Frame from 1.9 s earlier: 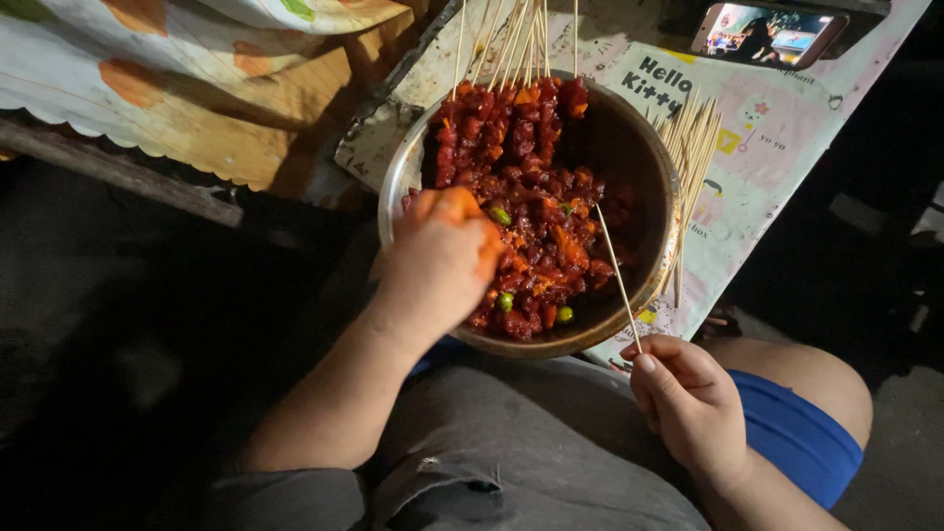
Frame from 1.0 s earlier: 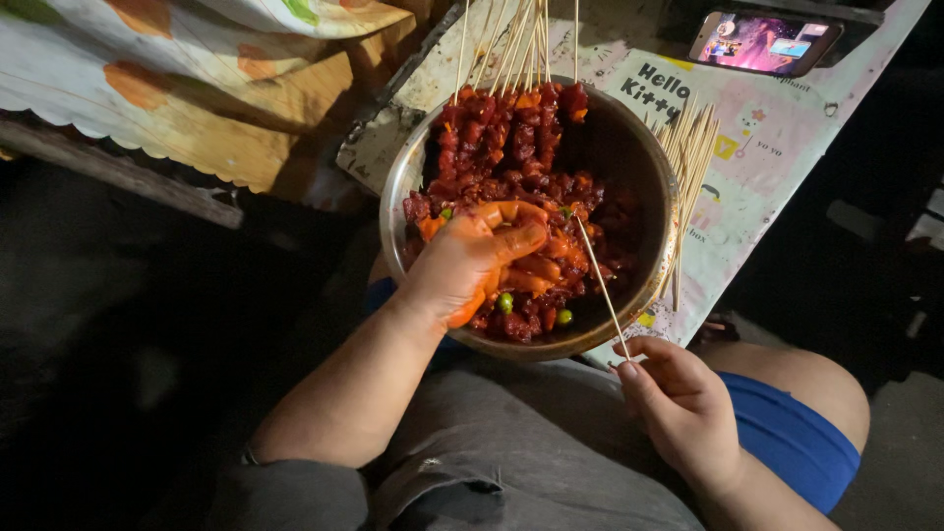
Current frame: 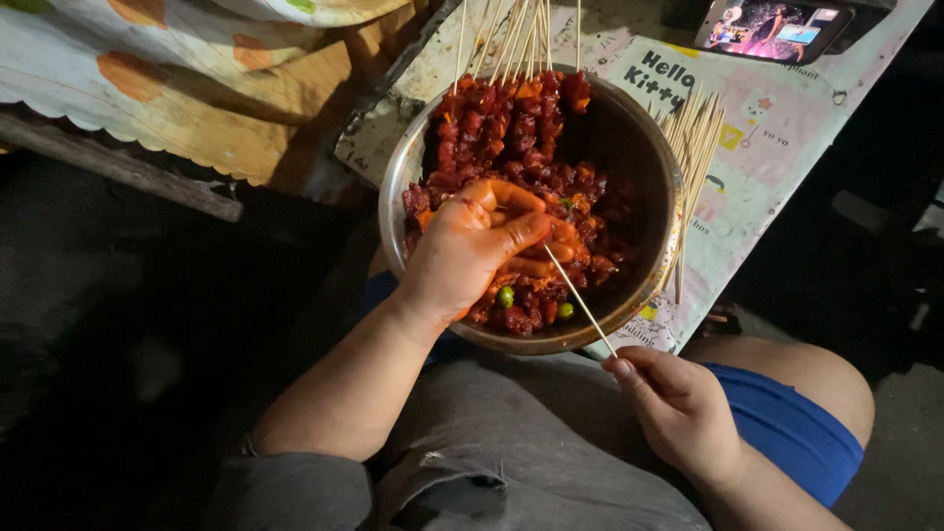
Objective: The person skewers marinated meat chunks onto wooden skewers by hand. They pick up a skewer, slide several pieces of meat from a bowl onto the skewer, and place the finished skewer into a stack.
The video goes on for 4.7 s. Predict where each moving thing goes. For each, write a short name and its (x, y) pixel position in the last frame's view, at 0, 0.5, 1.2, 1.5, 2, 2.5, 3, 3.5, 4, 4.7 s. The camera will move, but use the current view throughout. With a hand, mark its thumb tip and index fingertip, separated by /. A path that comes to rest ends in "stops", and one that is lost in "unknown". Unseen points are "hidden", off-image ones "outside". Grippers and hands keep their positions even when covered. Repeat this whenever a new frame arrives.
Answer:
wooden skewer: (583, 305) (585, 309) (586, 302) (600, 289) (641, 281) (637, 283) (628, 281) (583, 297) (589, 295) (592, 302)
red marinated meat chunk: (543, 236) (549, 253) (591, 292) (597, 286) (639, 276) (636, 279) (626, 279) (582, 296) (588, 294) (590, 300)
red and orange meat chunk: hidden hidden hidden hidden hidden hidden (538, 212) (536, 214) (556, 222) (554, 241)
left hand: (534, 217)/(539, 211) (541, 231)/(551, 230) (595, 284)/(598, 285) (558, 241)/(569, 229) (555, 237)/(555, 225) (566, 276)/(548, 267) (539, 200)/(556, 202) (521, 188)/(540, 175) (539, 208)/(556, 196) (538, 209)/(565, 200)
right hand: (619, 371)/(609, 368) (622, 373)/(614, 368) (623, 373)/(615, 371) (633, 363)/(617, 360) (661, 359)/(642, 354) (660, 360)/(642, 355) (654, 361)/(637, 355) (620, 369)/(607, 368) (622, 366)/(612, 363) (629, 378)/(617, 368)

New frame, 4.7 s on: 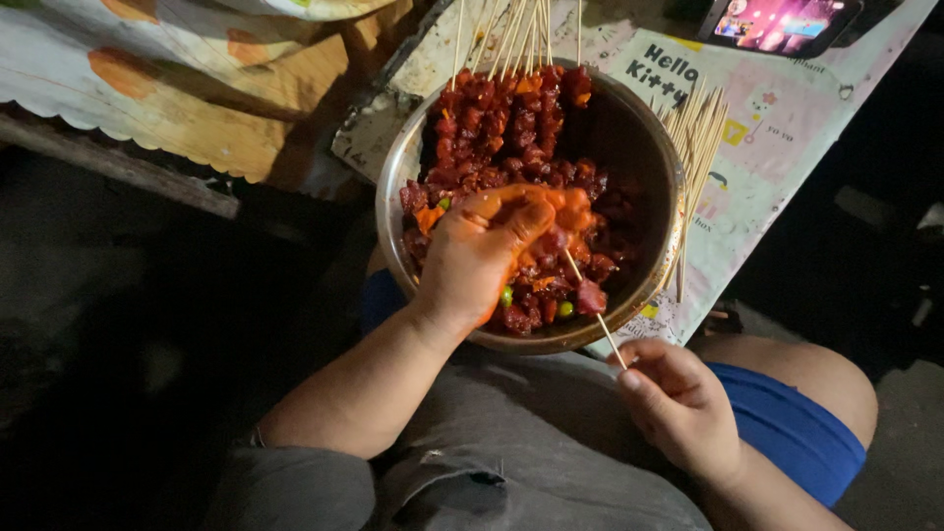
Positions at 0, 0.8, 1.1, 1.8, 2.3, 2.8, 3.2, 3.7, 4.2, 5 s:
wooden skewer: (593, 299) (593, 298) (594, 298) (603, 292) (617, 281) (615, 278) (623, 282) (615, 278) (607, 280) (584, 292)
red marinated meat chunk: (592, 298) (593, 298) (595, 298) (607, 296) (622, 289) (621, 285) (627, 290) (620, 283) (612, 288) (588, 299)
red and orange meat chunk: (556, 239) (564, 246) (567, 249) (593, 269) (609, 262) (606, 256) (613, 258) (605, 254) (597, 261) (573, 272)
left hand: (540, 207)/(567, 197) (545, 215)/(575, 217) (542, 214)/(575, 224) (592, 257)/(622, 258) (565, 237)/(587, 206) (542, 300)/(549, 298) (553, 314)/(549, 299) (537, 216)/(554, 182) (542, 220)/(549, 199) (525, 188)/(553, 180)
right hand: (630, 376)/(618, 366) (622, 369)/(619, 356) (626, 369)/(624, 356) (628, 370)/(626, 361) (641, 359)/(631, 352) (644, 362)/(634, 350) (649, 363)/(638, 353) (645, 361)/(636, 349) (637, 364)/(627, 355) (619, 368)/(612, 362)

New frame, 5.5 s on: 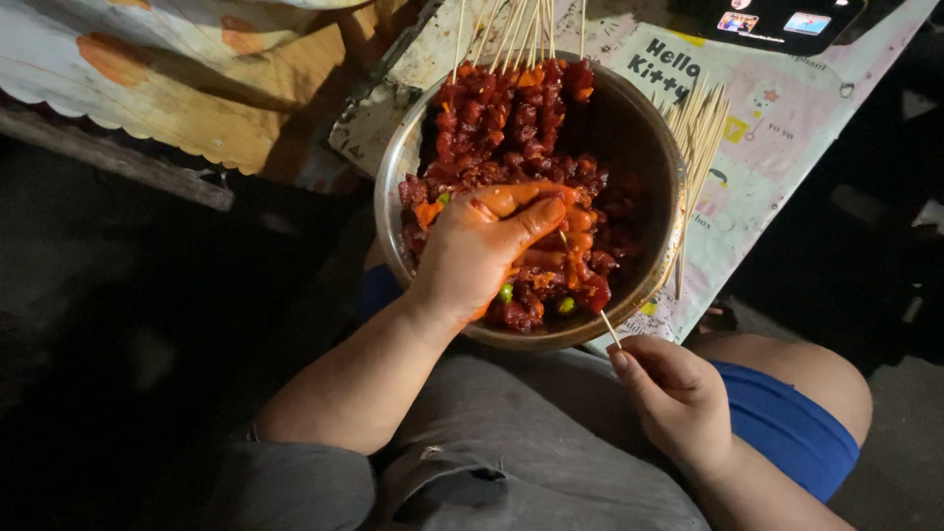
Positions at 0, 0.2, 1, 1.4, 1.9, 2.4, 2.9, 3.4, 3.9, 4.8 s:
wooden skewer: (588, 286) (577, 285) (594, 284) (600, 286) (607, 267) (608, 264) (615, 260) (613, 276) (619, 283) (616, 272)
red marinated meat chunk: (594, 295) (587, 298) (602, 296) (606, 301) (614, 282) (616, 287) (620, 293) (624, 298) (623, 305) (626, 286)
red and orange meat chunk: (580, 270) (570, 275) (588, 274) (594, 278) hidden hidden hidden (611, 271) (618, 277) (615, 267)
red marinated meat chunk: (558, 211) (562, 228) (567, 231) (583, 241) (593, 219) (591, 217) (600, 217) (621, 237) (621, 245) (617, 238)
left hand: (549, 201)/(574, 191) (552, 217)/(575, 211) (552, 215)/(589, 212) (564, 229)/(605, 237) (599, 253)/(621, 240) (629, 268)/(641, 268) (651, 284)/(656, 278) (616, 205)/(646, 213) (611, 225)/(637, 250) (641, 292)/(645, 241)

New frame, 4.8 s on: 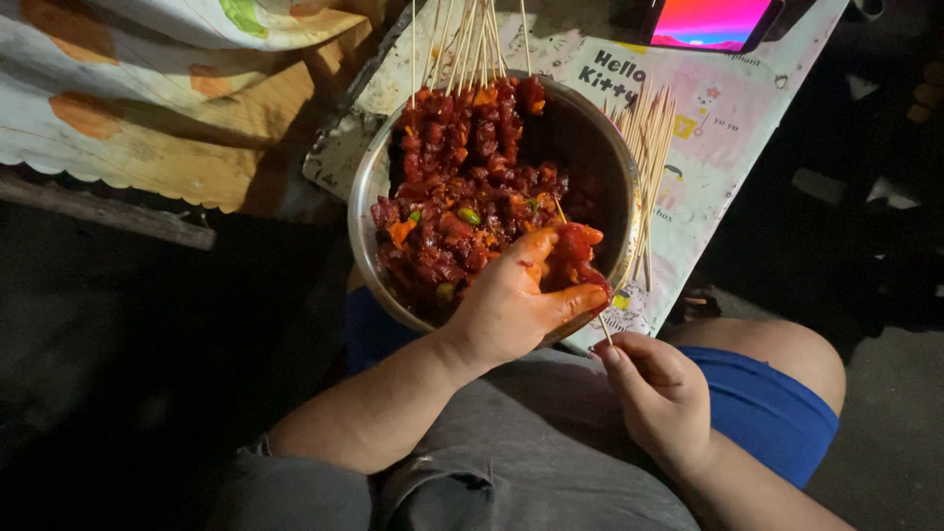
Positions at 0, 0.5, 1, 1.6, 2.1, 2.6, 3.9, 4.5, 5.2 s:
wooden skewer: (586, 277) (584, 269) (581, 270) (599, 270) (596, 269) (588, 272) (559, 287) (570, 291) (555, 301)
red marinated meat chunk: (596, 291) (597, 287) (591, 293) (607, 294) (604, 293) (596, 296) (573, 310) (582, 315) (571, 327)
red and orange meat chunk: (584, 273) (584, 267) (579, 272) (594, 270) (592, 269) (582, 272) (557, 290) (568, 292) (556, 309)
red marinated meat chunk: (574, 246) (571, 237) (563, 237) (585, 236) (583, 235) (572, 238) (540, 262) (556, 266) (544, 286)
dark red marinated meat chunk: hidden hidden hidden hidden (516, 248) (491, 216) (496, 217) (527, 228) (512, 247)
left hand: (600, 296)/(601, 247) (603, 295)/(598, 225) (491, 243)/(489, 216) (543, 289)/(535, 272) (536, 256)/(539, 246) (499, 224)/(506, 208) (487, 211)/(498, 206) (499, 223)/(527, 205) (498, 243)/(510, 228)
right hand: (609, 358)/(602, 353) (613, 348)/(606, 340) (615, 347)/(603, 338) (627, 348)/(613, 341) (625, 349)/(610, 342) (618, 349)/(603, 342) (598, 364)/(592, 354) (604, 368)/(594, 363) (597, 375)/(588, 368)

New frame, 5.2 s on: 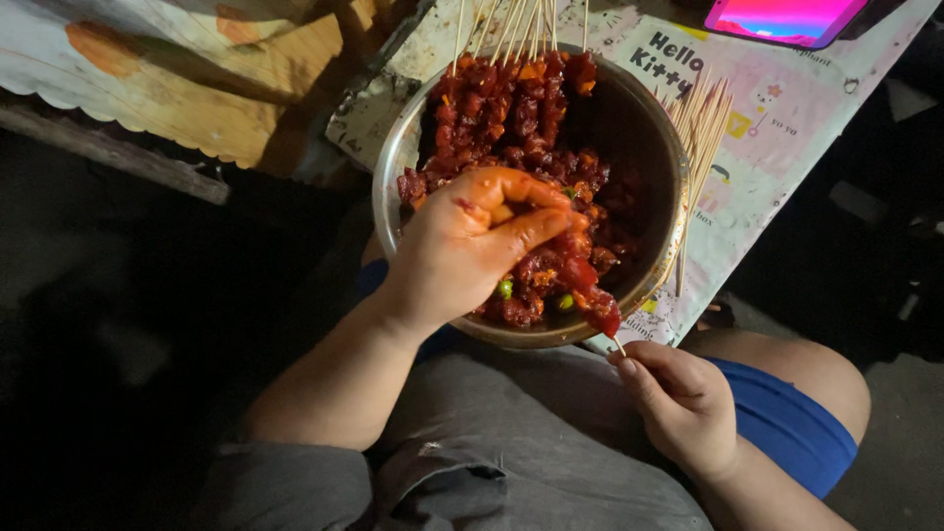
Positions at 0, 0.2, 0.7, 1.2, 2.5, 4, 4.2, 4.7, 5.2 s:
wooden skewer: (588, 289) (587, 291) (599, 290) (601, 280) (598, 263) (620, 258) (646, 241) (671, 88) (601, 56)
red marinated meat chunk: (603, 317) (602, 320) (611, 318) (611, 306) (613, 292) (630, 290) (653, 272) (673, 87) (600, 78)
red and orange meat chunk: (588, 298) (587, 301) (596, 295) (604, 283) (603, 267) (621, 259) (647, 241) (646, 102) hidden
red marinated meat chunk: (578, 273) (577, 276) (587, 268) hidden (587, 232) (611, 221) (641, 202) (621, 111) hidden
dark red marinated meat chunk: (568, 229) (569, 241) (575, 240) (575, 220) (574, 198) (602, 186) (633, 164) (602, 119) hidden
left hand: (554, 223)/(567, 209) (560, 238)/(569, 224) (557, 237)/(557, 161) (586, 267)/(606, 226) (627, 305)/(628, 280) (612, 317)/(599, 199) (567, 271)/(570, 207) (563, 294)/(564, 246) (566, 299)/(571, 247)
right hand: (626, 369)/(617, 360) (624, 370)/(614, 361) (631, 371)/(624, 363) (631, 361)/(622, 353) (630, 362)/(626, 349) (648, 353)/(636, 345) (669, 341)/(657, 321) (776, 68)/(763, 65) (620, 26)/(595, 29)

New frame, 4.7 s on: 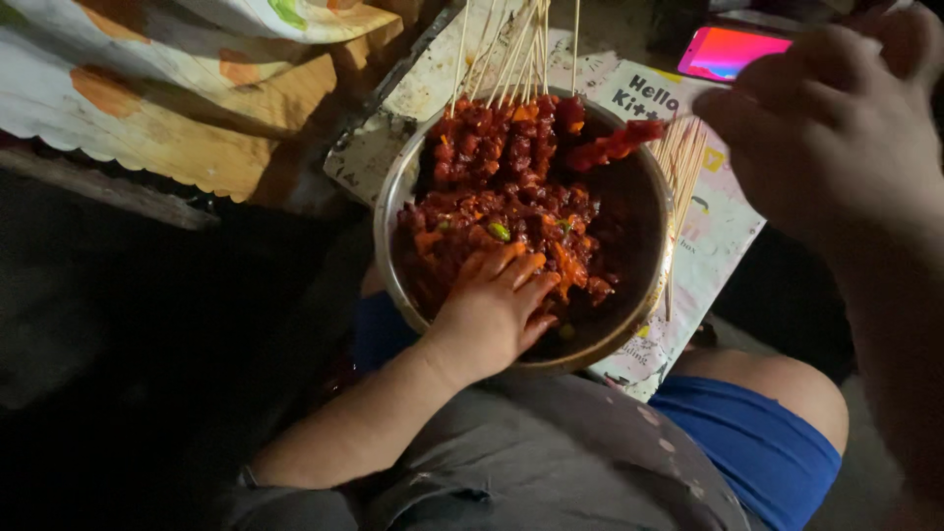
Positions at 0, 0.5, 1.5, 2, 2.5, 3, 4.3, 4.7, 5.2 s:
wooden skewer: (642, 131) (576, 96) (571, 90) stops
wooden skewer: hidden hidden hidden (702, 215) (740, 254) (728, 212) (653, 336) (650, 322) (665, 341)
red marinated meat chunk: (643, 131) (576, 117) stops
left hand: (549, 321)/(548, 275) (552, 326)/(555, 276) (562, 317)/(558, 270) (559, 314)/(556, 268) (559, 310)/(556, 265) (557, 314)/(554, 269) (554, 267)/(561, 258) (551, 263)/(557, 262) (518, 235)/(524, 225)
right hand: (733, 118)/(722, 115) (593, 72)/(570, 74) (686, 224)/(696, 234) (700, 223)/(700, 232) (757, 219)/(744, 225) (713, 230)/(709, 239) (664, 375)/(633, 352) (667, 370)/(638, 358) (676, 364)/(652, 361)

